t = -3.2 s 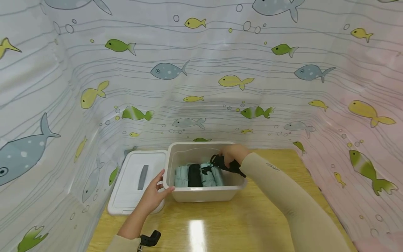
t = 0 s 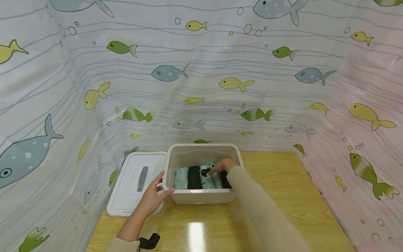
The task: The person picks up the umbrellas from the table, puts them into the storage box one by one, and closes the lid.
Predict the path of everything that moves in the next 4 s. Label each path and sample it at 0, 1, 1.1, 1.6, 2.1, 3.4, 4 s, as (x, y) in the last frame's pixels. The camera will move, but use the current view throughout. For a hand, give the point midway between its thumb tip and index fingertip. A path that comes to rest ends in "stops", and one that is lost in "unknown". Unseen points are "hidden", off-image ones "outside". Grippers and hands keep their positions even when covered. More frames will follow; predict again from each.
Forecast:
right hand: (211, 171) (214, 168) (216, 169) (223, 172) (232, 176) (238, 181) (238, 181)

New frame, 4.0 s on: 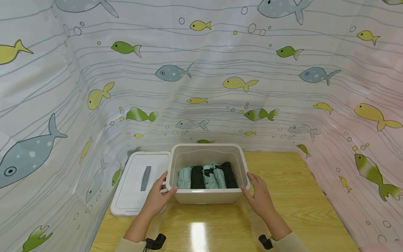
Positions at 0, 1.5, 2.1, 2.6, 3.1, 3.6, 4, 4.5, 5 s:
white lid with gray handle: (144, 181) (144, 181) (144, 180) (144, 180) (143, 180) (143, 180) (142, 175) (141, 168) (139, 158)
left hand: (168, 180) (144, 172) (142, 178) (142, 178) (143, 177) (142, 177) (140, 173) (138, 167) (135, 159)

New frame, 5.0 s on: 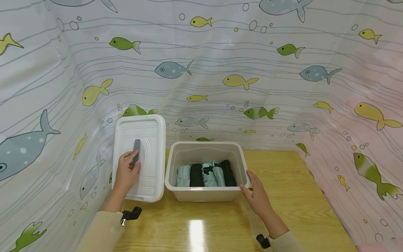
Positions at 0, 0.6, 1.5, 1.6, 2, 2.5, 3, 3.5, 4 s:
white lid with gray handle: (139, 156) (154, 146) (187, 157) (189, 158) (194, 163) (200, 163) (205, 163) stops
left hand: (134, 156) (149, 148) (183, 160) (185, 161) (191, 164) (196, 164) (201, 163) stops

